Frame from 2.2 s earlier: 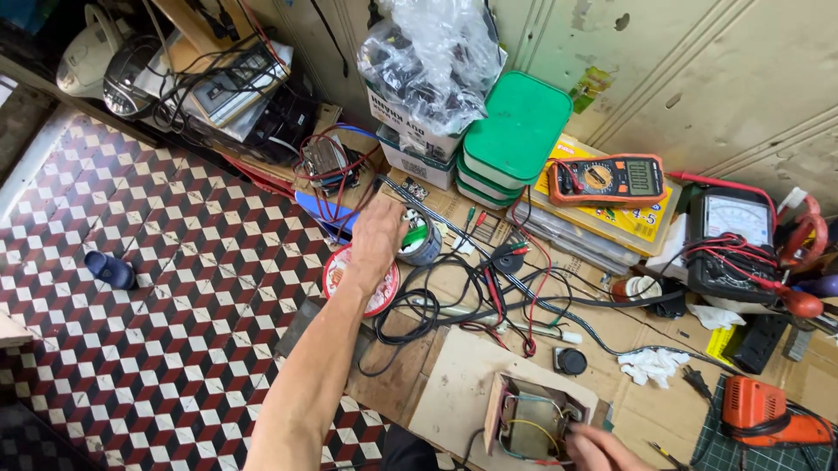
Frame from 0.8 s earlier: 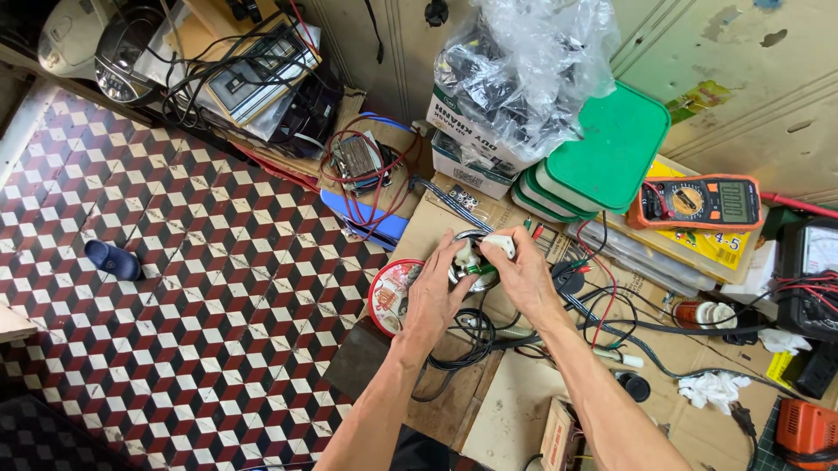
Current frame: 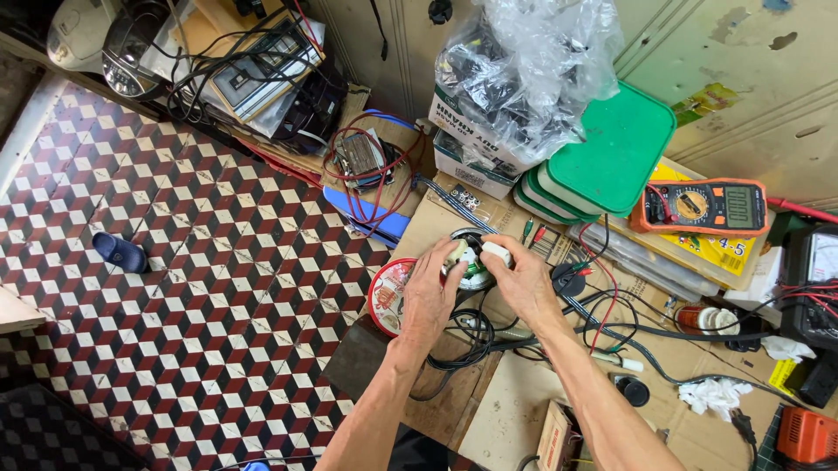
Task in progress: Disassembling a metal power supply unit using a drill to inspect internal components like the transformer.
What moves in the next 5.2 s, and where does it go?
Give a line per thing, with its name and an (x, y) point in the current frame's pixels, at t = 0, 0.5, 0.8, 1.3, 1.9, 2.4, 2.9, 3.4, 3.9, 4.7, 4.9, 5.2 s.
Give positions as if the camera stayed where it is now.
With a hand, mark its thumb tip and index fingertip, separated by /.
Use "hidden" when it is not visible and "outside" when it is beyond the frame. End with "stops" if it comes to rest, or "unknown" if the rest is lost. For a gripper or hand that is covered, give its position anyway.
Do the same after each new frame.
blue tin can of small parts: (471, 259) (471, 259) (471, 259) (471, 259) (471, 259) (471, 259) (471, 259) (474, 252) (483, 262) (521, 412) (509, 440) (528, 462)
white rounded plastic piece: (495, 254) (486, 253) (481, 252) (598, 314) (527, 319) stops
cream plastic plug: (456, 253) (449, 239) (419, 265) (426, 259) (453, 242) hidden hidden hidden hidden hidden hidden hidden
left hand: (459, 265)/(453, 244) (444, 252)/(438, 239) (403, 271)/(414, 266) (414, 265)/(421, 259) (458, 266)/(455, 226) (457, 246)/(452, 230) (450, 253)/(458, 225) (479, 273)/(463, 215) (470, 269)/(466, 228) (485, 399)/(489, 357) (481, 430)/(483, 395) (495, 458)/(499, 415)
right hand: (485, 255)/(485, 241) (474, 257)/(478, 241) (468, 253)/(474, 247) (567, 304)/(563, 292) (522, 353)/(527, 328) (516, 367)/(521, 344) (503, 370)/(510, 346) (509, 400)/(514, 375) outside outside outside outside

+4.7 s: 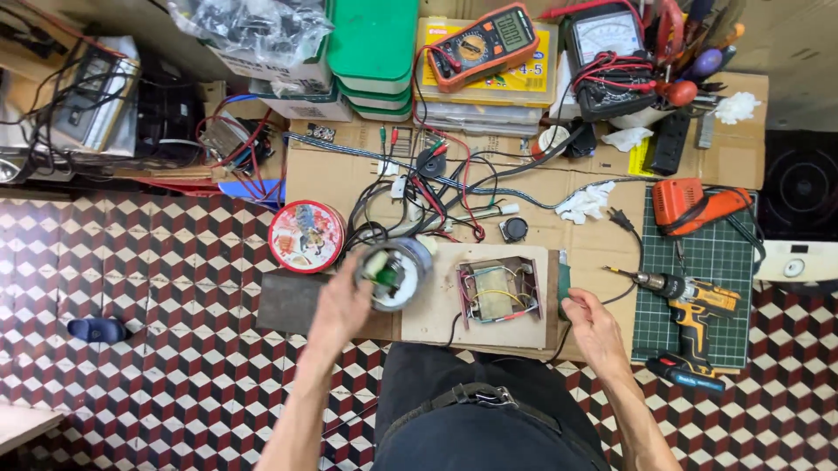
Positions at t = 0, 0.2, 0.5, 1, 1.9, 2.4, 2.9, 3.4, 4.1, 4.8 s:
blue tin can of small parts: (393, 273) (413, 306) (429, 314) (415, 329) (422, 313) (409, 310) stops
brown wooden board: (377, 322) (377, 322) (377, 322) (377, 322) (377, 322) (381, 307) (390, 315) (343, 392) (448, 309) (434, 298)
open metal power supply unit with transformer: (498, 290) (498, 290) (498, 290) (498, 290) (498, 290) (498, 290) (498, 290) (498, 290) (498, 290) (514, 281)
left hand: (362, 278)/(357, 246) (391, 311)/(386, 286) (410, 326)/(404, 294) (394, 358)/(387, 318) (420, 325)/(407, 304) (367, 336)/(364, 338) (360, 337)/(366, 338) (330, 413)/(324, 412) (403, 336)/(384, 326) (505, 337)/(475, 310)
right hand: (564, 303)/(570, 291) (563, 295)/(565, 284) (536, 292)/(541, 279) (443, 274)/(445, 259) (368, 195)/(370, 199) (405, 276)/(408, 255) (480, 300)/(481, 280) (503, 290)/(502, 271) (564, 286)/(566, 271) (556, 298)/(556, 288)

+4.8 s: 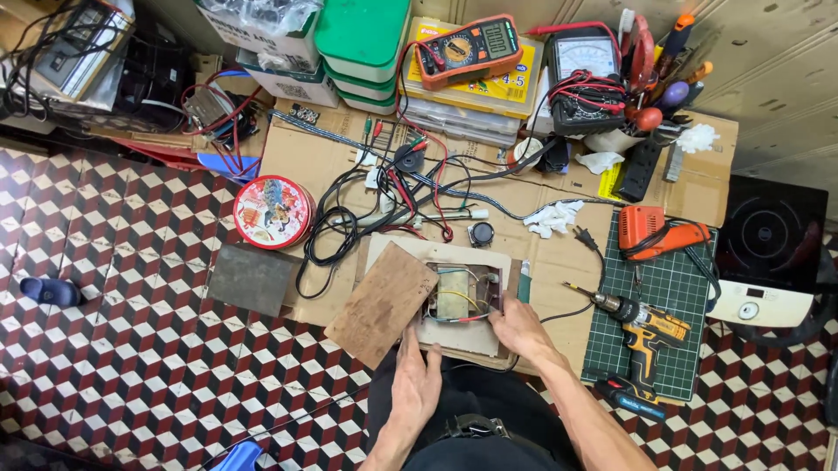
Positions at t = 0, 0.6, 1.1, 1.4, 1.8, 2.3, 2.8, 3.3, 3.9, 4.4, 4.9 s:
brown wooden board: (381, 304) (381, 304) (381, 304) (381, 304) (381, 304) (359, 305) (372, 295) (445, 302) (441, 316) (412, 291) (412, 291)
open metal power supply unit with transformer: (461, 293) (492, 317) (483, 354) (374, 359) (361, 333) (390, 340) (394, 339) (459, 340) (449, 309) (453, 318) (451, 323)
left hand: (436, 346)/(411, 316) (463, 323)/(451, 304) (445, 386)/(436, 370) (345, 405)/(341, 385) (326, 380)/(322, 360) (313, 340)/(355, 326) (309, 311)/(361, 303) (395, 264)/(426, 299) (379, 254)/(402, 269) (390, 318)/(390, 291) (396, 353)/(399, 307)
right hand: (496, 314)/(500, 304) (528, 330)/(530, 323) (536, 349)/(543, 339) (423, 331)/(433, 323) (399, 308)/(399, 285) (384, 248)/(374, 265) (400, 246)/(374, 280) (507, 279)/(453, 282) (533, 294)/(505, 289) (507, 356)/(509, 338) (449, 372)/(454, 352)

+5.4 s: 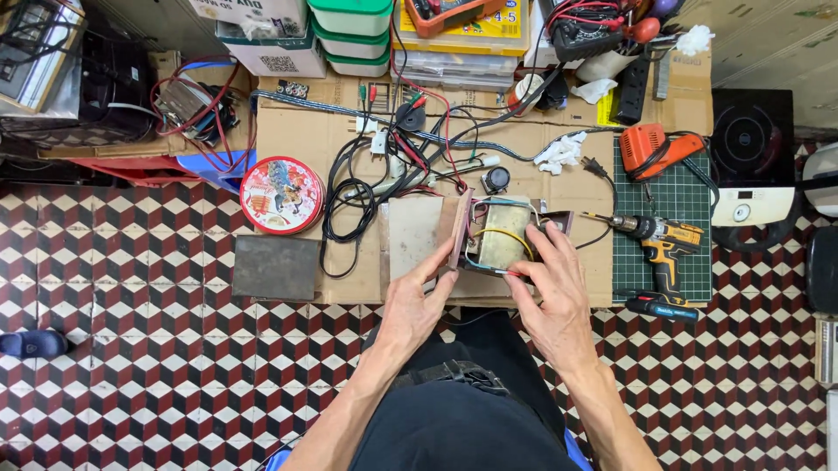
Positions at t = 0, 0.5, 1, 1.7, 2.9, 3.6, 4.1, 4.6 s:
left hand: (453, 276)/(451, 237) (460, 280)/(450, 244) (502, 284)/(506, 281) (502, 273)/(508, 281) (509, 280)/(515, 284) (510, 283)/(519, 301) (550, 246)/(549, 233) (553, 255)/(550, 252)
right hand: (509, 280)/(513, 267) (511, 277)/(514, 264) (577, 289)/(576, 280) (544, 285)/(526, 283) (535, 283)/(520, 280) (550, 274)/(539, 264) (548, 274)/(541, 262) (572, 268)/(573, 249)

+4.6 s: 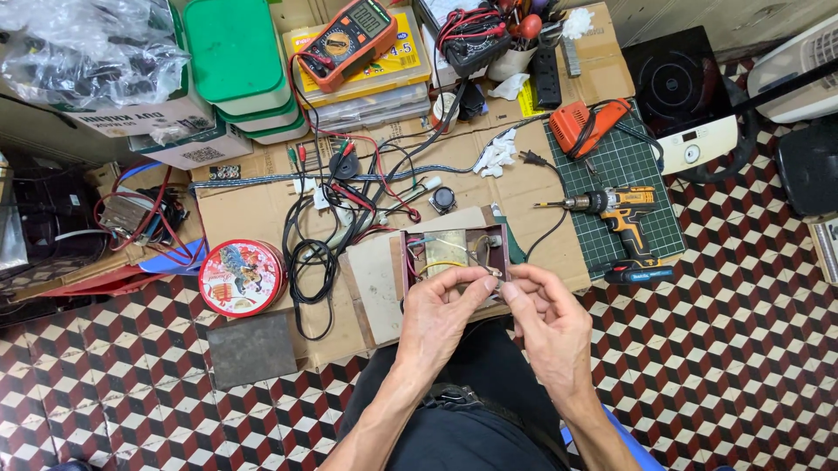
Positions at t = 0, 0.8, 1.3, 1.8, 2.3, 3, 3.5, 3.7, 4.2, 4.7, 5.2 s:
left hand: (489, 282)/(490, 278) (491, 291)/(488, 277) (490, 290)/(489, 276) (489, 292)/(488, 276) (450, 347)/(456, 332) (468, 325)/(477, 329) (422, 324)/(426, 310) (427, 319)/(435, 309) (432, 317)/(432, 312) (413, 276)/(394, 274) (412, 264)/(399, 265)
right hand: (509, 291)/(508, 270) (510, 279)/(503, 269) (511, 278)/(503, 269) (511, 278)/(503, 269) (517, 263)/(506, 262) (491, 241)/(474, 237) (483, 248)/(474, 235) (480, 246)/(472, 233) (479, 247)/(472, 238) stops

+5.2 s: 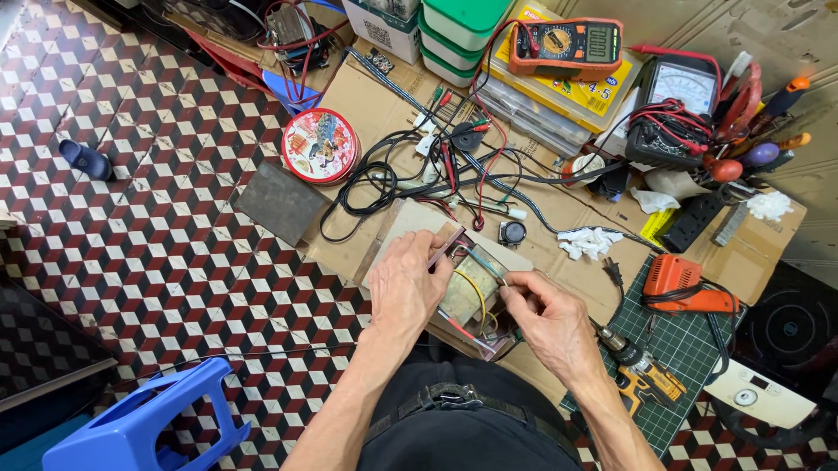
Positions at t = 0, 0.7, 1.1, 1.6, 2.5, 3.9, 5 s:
left hand: (445, 257)/(434, 248) (419, 267)/(420, 249) (388, 325)/(391, 313) (375, 280)/(383, 255) (389, 267)/(405, 227) (389, 262)/(415, 213) (403, 287)/(412, 238)
right hand: (506, 294)/(505, 286) (508, 300)/(506, 286) (502, 283)/(505, 267) (480, 280)/(488, 262) (452, 305)/(481, 289) (438, 305)/(474, 292) (505, 288)/(522, 269)

